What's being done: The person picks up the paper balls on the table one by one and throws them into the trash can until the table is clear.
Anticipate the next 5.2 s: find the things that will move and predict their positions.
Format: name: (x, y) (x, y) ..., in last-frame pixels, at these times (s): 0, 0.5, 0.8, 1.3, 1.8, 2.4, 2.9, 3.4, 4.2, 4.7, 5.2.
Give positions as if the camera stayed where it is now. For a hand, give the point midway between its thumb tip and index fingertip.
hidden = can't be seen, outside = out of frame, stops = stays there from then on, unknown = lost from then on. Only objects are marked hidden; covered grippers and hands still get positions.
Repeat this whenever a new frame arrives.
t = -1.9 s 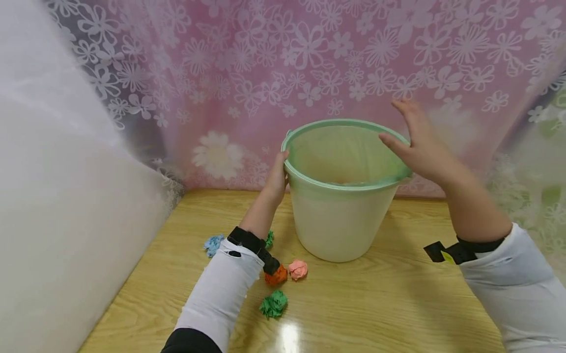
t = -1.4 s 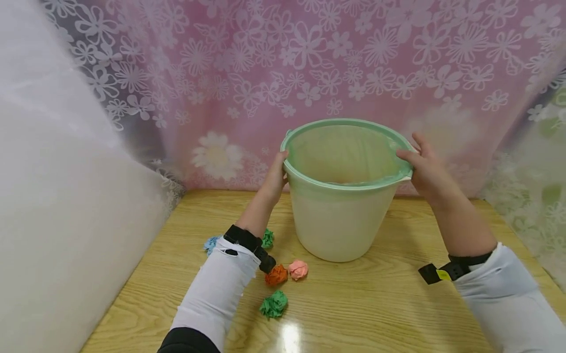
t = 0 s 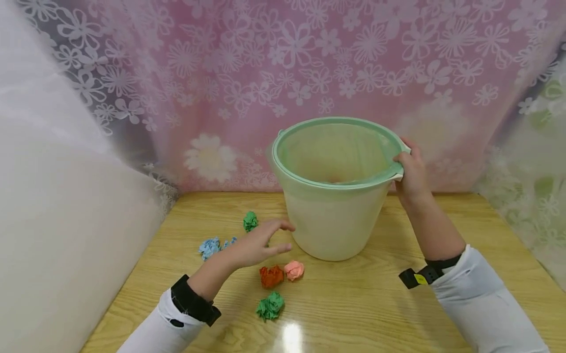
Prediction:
green crumpled paper ball: (271, 306) (271, 306) (271, 310) (274, 302) (282, 294) (303, 274) (316, 226) (314, 164) (317, 132) (317, 148) (319, 160)
left hand: (296, 235) (282, 310) (280, 316) (279, 309) (292, 302) (315, 280) (331, 230) (329, 162) (333, 129) (332, 146) (335, 147)

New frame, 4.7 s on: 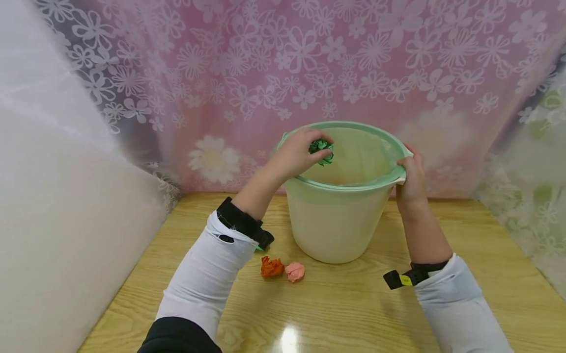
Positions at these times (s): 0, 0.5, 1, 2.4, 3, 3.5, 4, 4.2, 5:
left hand: (336, 149) (339, 150) (332, 141) (292, 215) (292, 270) (288, 274) (288, 268) stops

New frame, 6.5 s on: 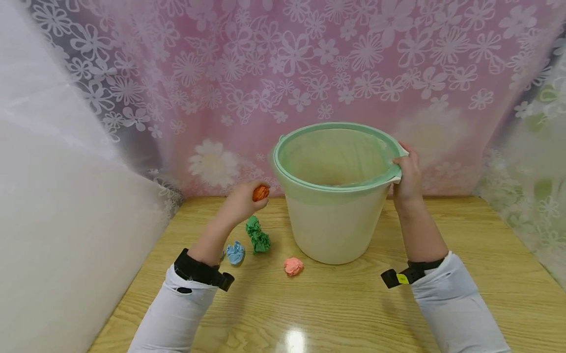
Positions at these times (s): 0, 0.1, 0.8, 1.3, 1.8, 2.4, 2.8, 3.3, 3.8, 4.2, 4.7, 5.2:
orange crumpled paper ball: (260, 193) (259, 185) (278, 142) (308, 142) (331, 153) hidden hidden hidden hidden hidden hidden hidden
left hand: (274, 194) (273, 185) (290, 138) (319, 137) (341, 147) (350, 144) (338, 147) (313, 173) (301, 216) (302, 248) (305, 270) (308, 275)

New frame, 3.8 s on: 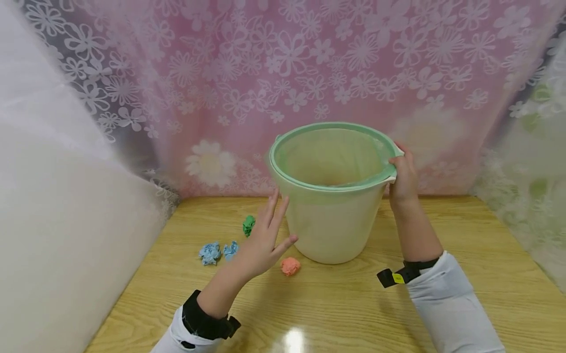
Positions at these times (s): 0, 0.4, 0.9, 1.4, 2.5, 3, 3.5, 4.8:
pink crumpled paper ball: (290, 267) (290, 267) (290, 267) (292, 271) (288, 271) (284, 252) (267, 218) (292, 147)
left hand: (297, 217) (298, 248) (302, 270) (304, 275) (298, 274) (296, 256) (283, 219) (309, 144)

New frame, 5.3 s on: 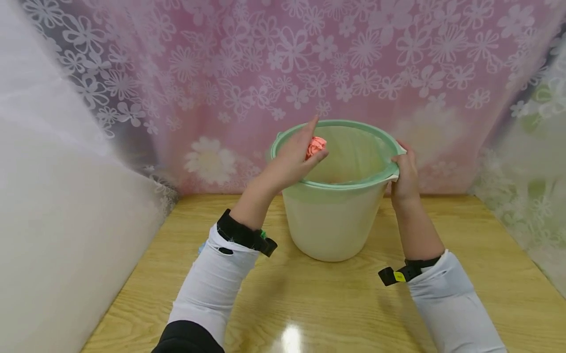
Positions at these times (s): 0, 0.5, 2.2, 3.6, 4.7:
blue crumpled paper ball: (210, 250) (210, 250) (210, 250) (218, 249) (222, 199)
left hand: (327, 133) (317, 134) (226, 241) (225, 252) (233, 198)

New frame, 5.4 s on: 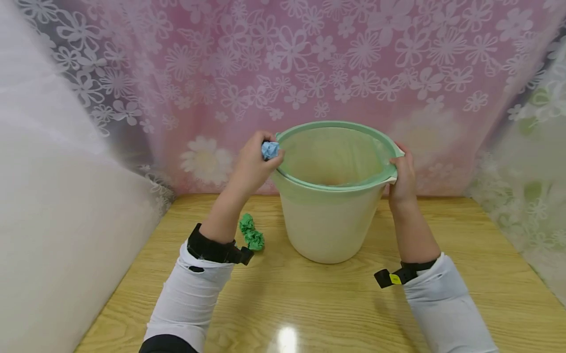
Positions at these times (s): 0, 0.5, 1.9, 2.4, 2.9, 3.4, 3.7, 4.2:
blue crumpled paper ball: (270, 150) (311, 149) hidden hidden hidden hidden hidden hidden
left hand: (283, 149) (322, 149) (265, 158) (246, 204) (241, 237) (245, 254) (245, 257) (244, 244)

